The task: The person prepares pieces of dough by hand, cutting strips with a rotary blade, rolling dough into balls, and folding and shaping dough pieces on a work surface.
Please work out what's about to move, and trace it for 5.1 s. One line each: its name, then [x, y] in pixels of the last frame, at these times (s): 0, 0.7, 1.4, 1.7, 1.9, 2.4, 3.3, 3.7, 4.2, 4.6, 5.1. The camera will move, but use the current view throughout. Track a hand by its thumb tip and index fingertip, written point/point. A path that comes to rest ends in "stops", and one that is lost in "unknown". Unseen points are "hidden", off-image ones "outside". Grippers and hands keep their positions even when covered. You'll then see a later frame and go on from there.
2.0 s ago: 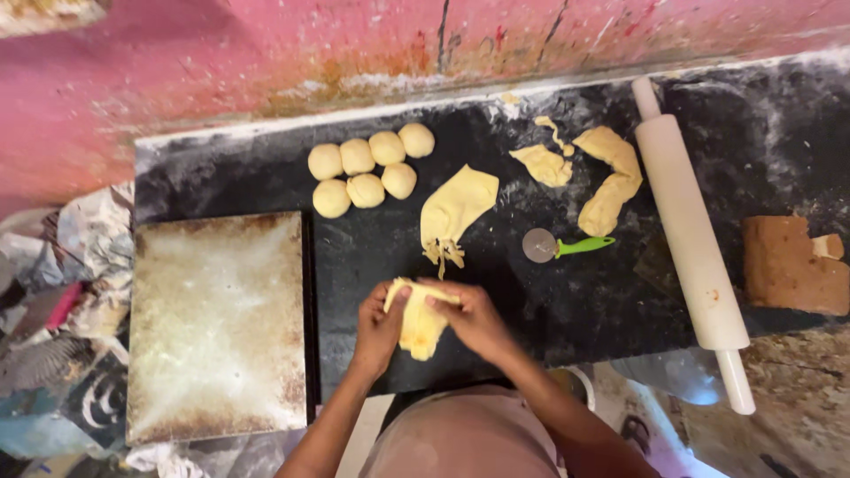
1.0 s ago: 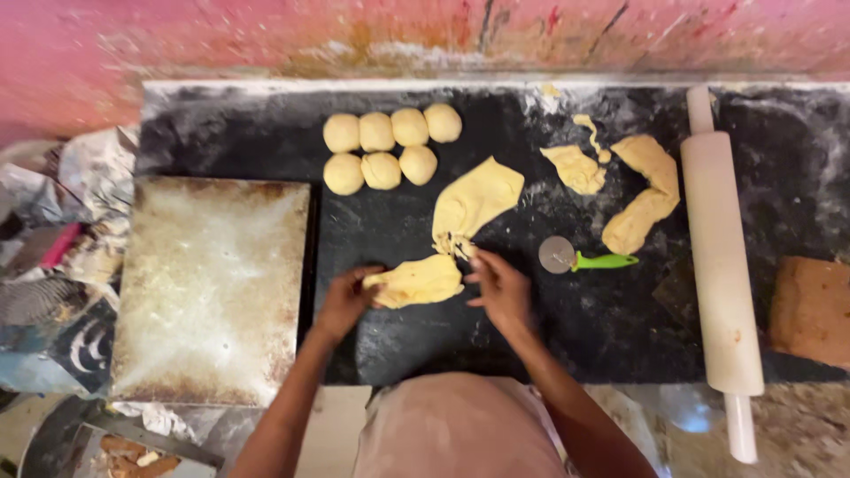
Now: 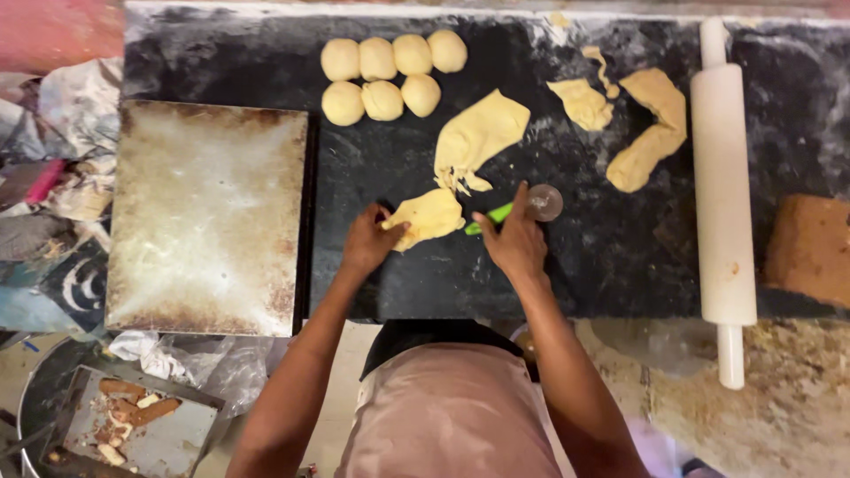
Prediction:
green-handled rotary cutter: [518, 210] [438, 191] [560, 193] stops
dough portion: [425, 218] [415, 220] [370, 172] [383, 142] [416, 135] [499, 167] [450, 198] [450, 210] [449, 191] [393, 125] [469, 183]
flat dough sheet: [479, 135] [479, 135] [479, 135] [496, 120] [501, 150] [525, 153] [513, 152] stops
left hand: [405, 226]/[387, 222] [409, 222]/[395, 217] [363, 179]/[366, 157] [368, 150]/[367, 127] [410, 143]/[409, 118] [496, 169]/[495, 159] [448, 194]/[466, 171] [460, 236]/[448, 198] [453, 209]/[433, 163] [402, 128]/[377, 96] [444, 186]/[474, 153]
right hand: [478, 222]/[526, 183] [443, 212]/[449, 183] [464, 199]/[470, 173] [478, 162]/[472, 146] [498, 205]/[498, 170] [491, 244]/[504, 255] [468, 216]/[462, 195] [472, 207]/[466, 189] [471, 216]/[469, 187] [484, 284]/[492, 276] [463, 210]/[471, 177]

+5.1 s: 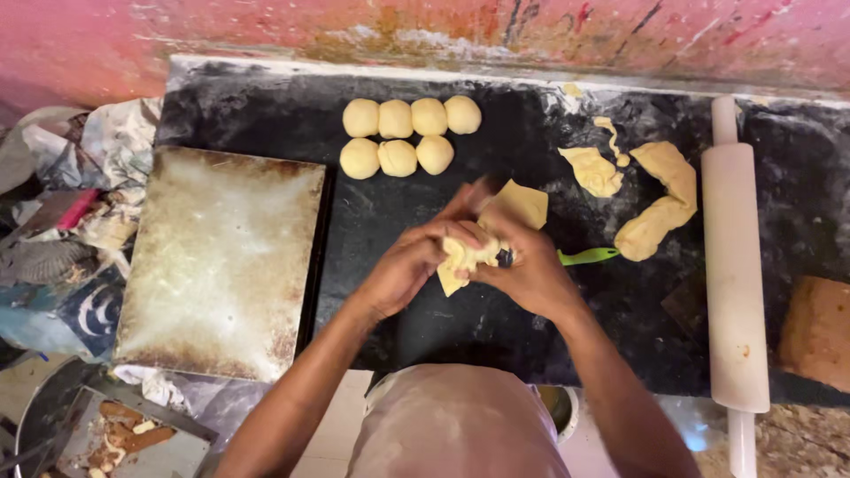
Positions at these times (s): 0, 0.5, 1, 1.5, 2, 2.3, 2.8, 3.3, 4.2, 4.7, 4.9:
dough portion: [470, 250] [453, 305] [435, 244] [476, 133] [470, 147] stops
small dough offcut: [450, 280] [450, 280] [450, 280] [450, 280] [456, 263] [435, 243] [404, 227] stops
long thick dough strip: [669, 203] [669, 203] [669, 203] [669, 203] [669, 203] [672, 199] [536, 282] [474, 313] [454, 300] [468, 293] [469, 299]
left hand: [446, 251]/[476, 220] [390, 232]/[460, 209] [362, 202]/[384, 158] [419, 176]/[420, 141] [452, 283]/[444, 258] [436, 236]/[426, 218] [431, 250]/[457, 244] [424, 300]/[422, 280] [379, 288]/[381, 270] [377, 278]/[385, 269] [369, 272]/[388, 271]
right hand: [465, 273]/[474, 240] [422, 294]/[432, 280] [423, 264]/[437, 211] [470, 161]/[462, 140] [576, 219]/[591, 206] [661, 192]/[716, 190] [541, 309]/[555, 277] [532, 333]/[523, 309] [378, 330]/[405, 282] [582, 250]/[576, 226] [595, 276]/[596, 268]

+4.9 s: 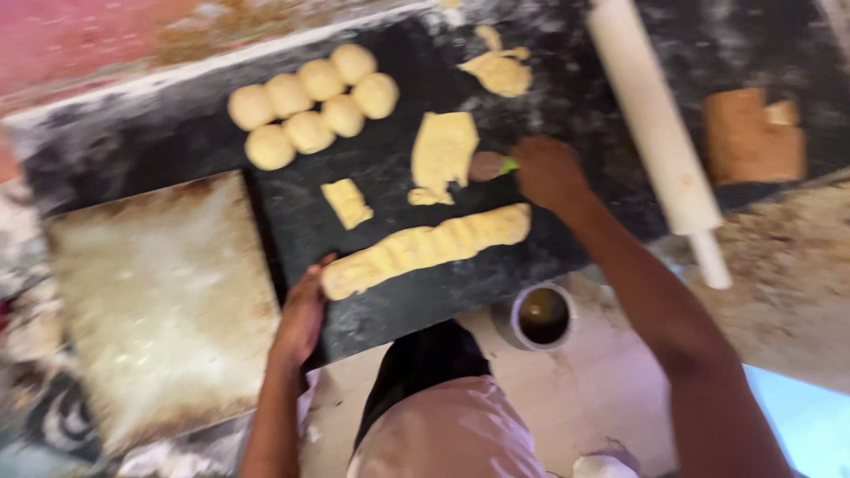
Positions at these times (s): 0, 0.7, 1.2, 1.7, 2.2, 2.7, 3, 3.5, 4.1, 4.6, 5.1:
green-handled rotary cutter: [505, 165] [356, 265] [404, 253] [450, 247] [487, 258] [484, 283] [512, 214] [507, 199] stops
dough portion: hidden hidden [324, 290] [323, 285] [326, 284] [328, 279] [333, 279] [343, 243] [325, 193] [319, 226] [353, 237]
ragged dough scrap: [498, 72] [498, 72] [498, 72] [498, 72] [498, 72] [498, 72] [498, 72] [461, 83] [471, 98] stops
thin dough trimming: [494, 41] [494, 41] [494, 41] [494, 41] [494, 41] [494, 41] [494, 41] [494, 41] [494, 41] [488, 70] hidden
left hand: [318, 267]/[338, 258] [328, 294]/[325, 280] [316, 293]/[316, 282] [318, 287]/[315, 276] [324, 285]/[321, 276] [330, 286]/[323, 273] [330, 277]/[319, 264] [339, 243]/[321, 229] [321, 188]/[304, 184] [298, 222]/[307, 214] [359, 238]/[346, 221]
right hand: [527, 174]/[525, 167] [352, 282]/[370, 274] [398, 274]/[412, 276] [442, 273]/[451, 278] [484, 280]/[492, 286] [479, 296]/[490, 302] [513, 229]/[532, 217] [461, 109]/[470, 74] [423, 21]/outside [494, 84]/[485, 77] [374, 236]/[360, 206]

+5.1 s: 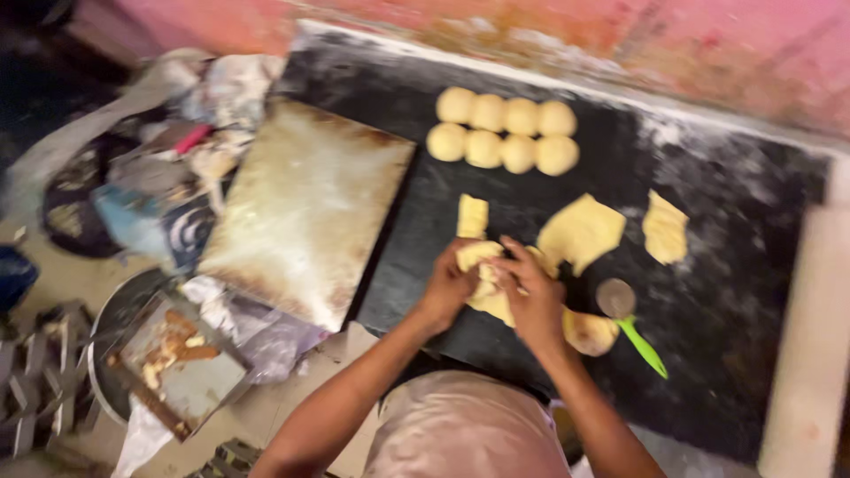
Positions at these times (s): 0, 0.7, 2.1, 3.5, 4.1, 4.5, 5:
dough portion: [481, 262] [476, 240] [517, 261] [485, 254] [458, 239] [409, 257] [429, 193]
left hand: [483, 266]/[484, 246] [462, 250]/[461, 230] [503, 283]/[518, 248] [468, 261]/[494, 236] [398, 202]/[458, 190] [326, 202]/[388, 169] [388, 256]/[387, 238]
right hand: [499, 273]/[505, 244] [550, 234]/[554, 222] [532, 277]/[529, 252] [479, 277]/[483, 260] [429, 250]/[441, 231] [369, 263]/[380, 237] [457, 261]/[470, 240]

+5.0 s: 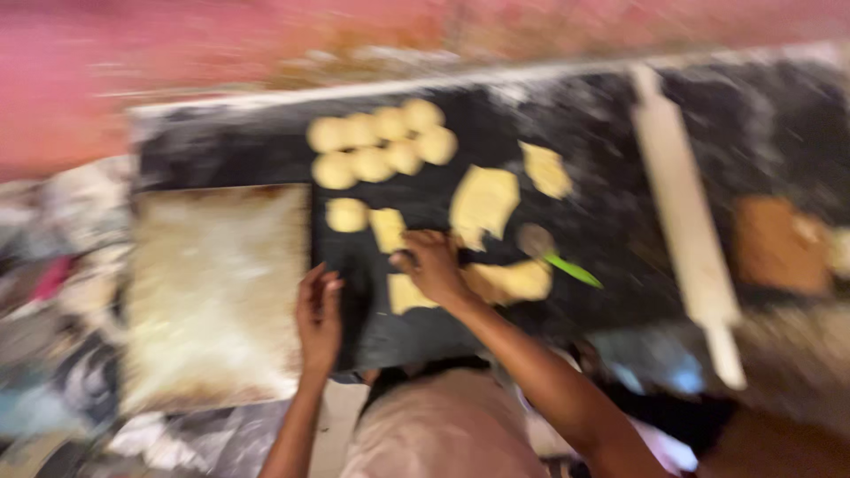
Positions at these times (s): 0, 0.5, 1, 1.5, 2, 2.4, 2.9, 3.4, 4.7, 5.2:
flat dough sheet: [482, 203] [482, 203] [482, 203] [482, 187] [502, 202] [490, 198] stops
dough portion: hidden [421, 296] [359, 283] [391, 242] [474, 194] [490, 233] [437, 236] [444, 265] [375, 321] [422, 201]
left hand: [332, 285]/[323, 268] [425, 286]/[430, 281] [366, 276]/[360, 265] [398, 243]/[385, 228] [481, 187]/[484, 187] [490, 215]/[503, 218] [441, 229]/[441, 217] [465, 279]/[449, 248] [325, 257]/[376, 223] [404, 258]/[397, 227]
right hand: [399, 261]/[403, 237] [458, 294]/[456, 260] [447, 256]/[446, 241] [454, 233]/[455, 199] [484, 248]/[475, 244] [504, 220]/[507, 197] [459, 278]/[460, 227] [468, 259]/[454, 247] [354, 326]/[352, 307] [414, 223]/[432, 176]

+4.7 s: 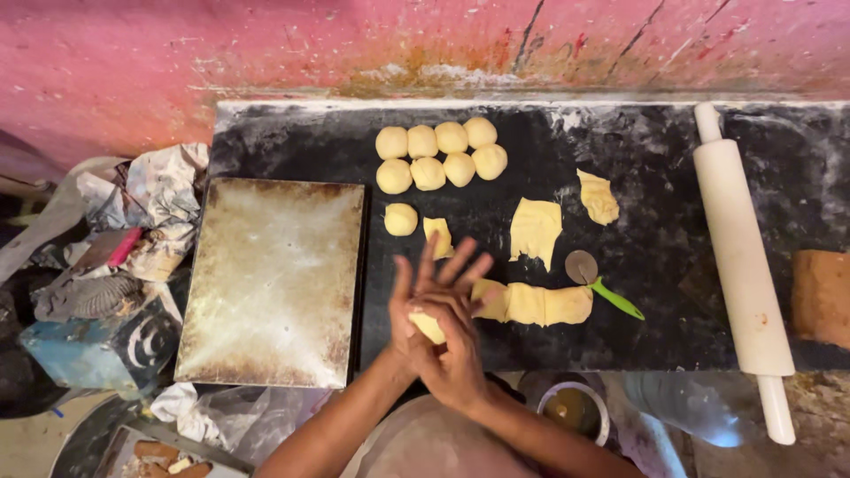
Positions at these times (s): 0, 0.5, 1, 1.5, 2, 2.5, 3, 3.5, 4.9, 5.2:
small dough offcut: [437, 236] [441, 224] [426, 263] [451, 256] stops
flat dough sheet: [535, 230] [535, 230] [535, 230] [552, 221] [565, 217] [603, 176] stops
long thick dough strip: [529, 304] [529, 304] [544, 296] [587, 281] stops
dough portion: [426, 325] [485, 213] [430, 217] stops
dough portion: hidden hidden [487, 299] [483, 243] [528, 215] [561, 230] [529, 236] [530, 245] [515, 247] [495, 265]
left hand: [394, 256]/[441, 230] [456, 268]/[453, 237] [440, 320]/[445, 281] [494, 244]/[491, 236] [525, 207]/[530, 208] [564, 252]/[555, 201] [530, 250]/[538, 219] [522, 262]/[527, 228] [486, 243]/[499, 212] [463, 232]/[492, 227]
right hand: [417, 323]/[416, 305] [484, 231]/[507, 188] [487, 304]/[491, 286] [529, 250]/[567, 216] [525, 245]/[526, 241] [570, 228]/[564, 196] [550, 246]/[545, 219] [550, 237]/[545, 227] [527, 261]/[525, 230] [507, 278]/[504, 253]

